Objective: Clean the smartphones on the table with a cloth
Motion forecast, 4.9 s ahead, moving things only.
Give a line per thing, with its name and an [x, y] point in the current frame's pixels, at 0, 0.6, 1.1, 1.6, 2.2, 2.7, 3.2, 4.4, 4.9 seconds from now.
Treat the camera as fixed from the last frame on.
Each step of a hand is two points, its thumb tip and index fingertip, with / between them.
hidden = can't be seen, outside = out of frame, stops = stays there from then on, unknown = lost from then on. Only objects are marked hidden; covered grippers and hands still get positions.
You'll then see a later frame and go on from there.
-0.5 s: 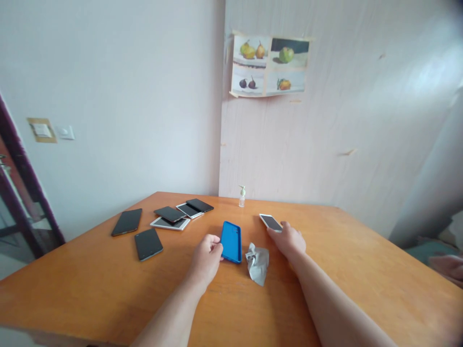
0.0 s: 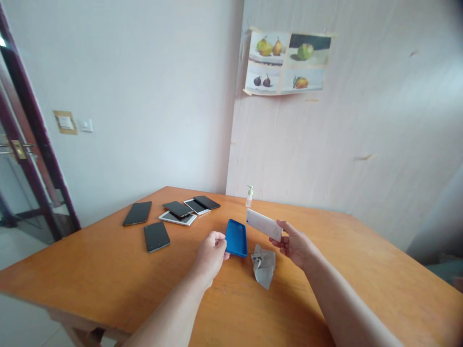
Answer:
white smartphone: [264, 226] [241, 237] [239, 237] [237, 235] [239, 236] [245, 229] [248, 226] [257, 226] [323, 228]
blue phone case: [237, 238] [234, 243] [229, 239] [237, 252] [239, 252] [242, 253] [237, 225] [250, 230] [314, 228]
left hand: [226, 242]/[227, 240] [236, 247]/[233, 241] [239, 246]/[237, 241] [235, 239]/[234, 243] [236, 245]/[236, 238] [239, 246]/[238, 233] [241, 245]/[240, 231] [248, 248]/[243, 240] [246, 245]/[242, 248]
right hand: [278, 222]/[273, 229] [241, 246]/[248, 241] [235, 247]/[245, 240] unknown

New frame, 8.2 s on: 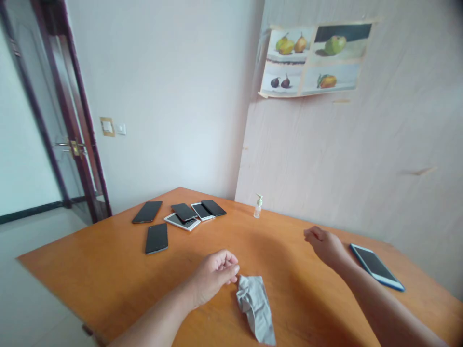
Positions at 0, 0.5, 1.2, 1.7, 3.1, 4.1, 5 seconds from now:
grey cleaning cloth: [255, 306] [255, 305] [261, 280] [260, 280] [260, 273] [272, 269] [326, 270]
black smartphone: [213, 207] [213, 207] [213, 207] [213, 207] hidden [229, 200] [268, 257]
black phone case: hidden hidden hidden hidden hidden [230, 200] [264, 268]
left hand: [241, 267]/[237, 268] [237, 264]/[234, 265] [232, 256]/[229, 257] [223, 253]/[221, 251] unknown
right hand: [307, 233]/[308, 241] [265, 314]/[259, 309] [266, 277]/[266, 280] [264, 276]/[265, 282] [266, 275]/[264, 277] [280, 270]/[275, 271] [277, 255]/[276, 256]

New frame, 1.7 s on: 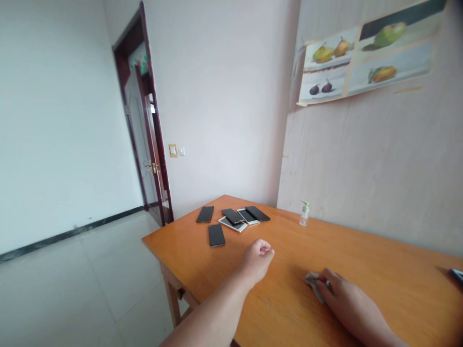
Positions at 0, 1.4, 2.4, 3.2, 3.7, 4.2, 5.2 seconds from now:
grey cleaning cloth: [315, 284] [323, 272] [342, 272] [413, 275] stops
black smartphone: [258, 213] hidden [274, 204] [322, 262] [303, 274] [307, 276] [312, 273]
black phone case: hidden hidden [275, 204] [320, 272] [303, 276] [307, 278] [316, 251]
right hand: [319, 282]/[321, 289] [321, 280]/[319, 283] [338, 279]/[332, 279] [333, 262]/[332, 263] [318, 274]/[314, 264] [340, 255]/[330, 259] [338, 261]/[333, 282]

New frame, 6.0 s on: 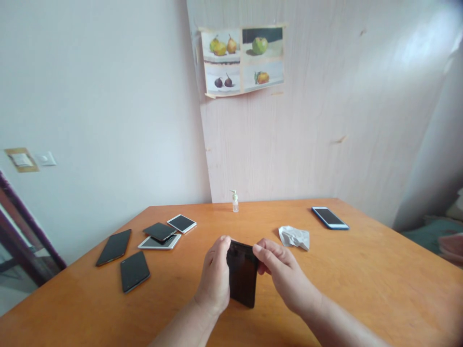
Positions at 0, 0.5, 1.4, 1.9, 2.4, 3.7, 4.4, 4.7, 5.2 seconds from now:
grey cleaning cloth: [294, 237] [294, 237] [294, 237] [294, 237] [294, 237] [294, 237] [287, 237] [284, 244] [262, 245]
black smartphone: [242, 274] [242, 272] [242, 268] [245, 260] [260, 253] [254, 248] [253, 248] [253, 250] [247, 250]
black phone case: [242, 244] [242, 240] [243, 236] [231, 246] [221, 249] [214, 236] stops
left hand: [227, 238]/[234, 254] [229, 235]/[233, 246] [231, 230]/[242, 234] [238, 246]/[240, 235] [218, 237]/[207, 225] [246, 269]/[245, 246] [252, 259]/[246, 245] [248, 253]/[248, 244] [252, 254]/[248, 234]
right hand: [255, 246]/[259, 265] [256, 240]/[262, 249] [255, 246]/[256, 250] [265, 235]/[264, 241] [275, 228]/[281, 236] [275, 230]/[274, 230] [291, 239]/[285, 238] [287, 235]/[285, 231] [273, 245]/[270, 245]

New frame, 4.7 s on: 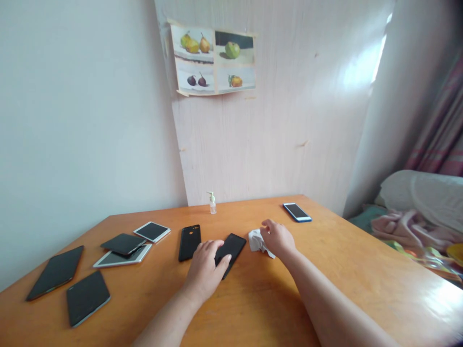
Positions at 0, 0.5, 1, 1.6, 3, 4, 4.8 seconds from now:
grey cleaning cloth: [259, 242] [238, 246] [225, 263] [220, 257] [226, 252] [219, 254] [224, 242]
black smartphone: [231, 252] [225, 253] [229, 241] [229, 241] [231, 256] stops
left hand: [227, 256]/[226, 246] [230, 256]/[226, 237] [236, 258]/[233, 258] [235, 256]/[230, 254] [231, 275]/[220, 247] [231, 275]/[220, 239] [232, 277]/[215, 235]
right hand: [263, 233]/[261, 229] [250, 244]/[247, 244] [234, 249]/[237, 249] [236, 246]/[238, 247] [238, 259]/[235, 248] [235, 255]/[233, 248] [239, 252]/[235, 244]

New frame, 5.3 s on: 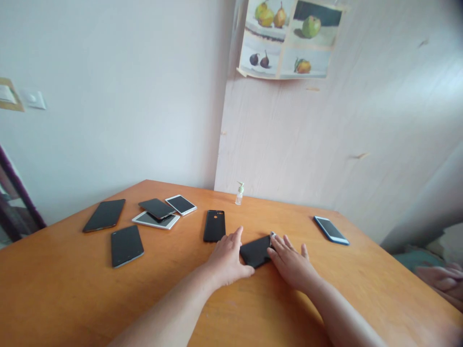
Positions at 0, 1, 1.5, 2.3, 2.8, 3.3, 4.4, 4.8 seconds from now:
grey cleaning cloth: [273, 236] [279, 245] [279, 243] [250, 242] [254, 247] [256, 256] [261, 253] [254, 247]
black smartphone: [258, 251] [260, 250] [259, 251] [257, 250] [263, 247] [267, 243] stops
left hand: [251, 272]/[243, 228] [250, 270]/[247, 238] [247, 269]/[247, 237] [248, 269]/[245, 234] [248, 270]/[246, 235] [252, 246]/[250, 249] [261, 249]/[257, 251] [256, 242]/[252, 243]
right hand: [268, 254]/[264, 241] [273, 262]/[267, 255] [271, 257]/[267, 253] [254, 258]/[247, 247] [262, 255]/[252, 255] [261, 245]/[259, 246] [266, 246]/[263, 250] [266, 245]/[262, 247]

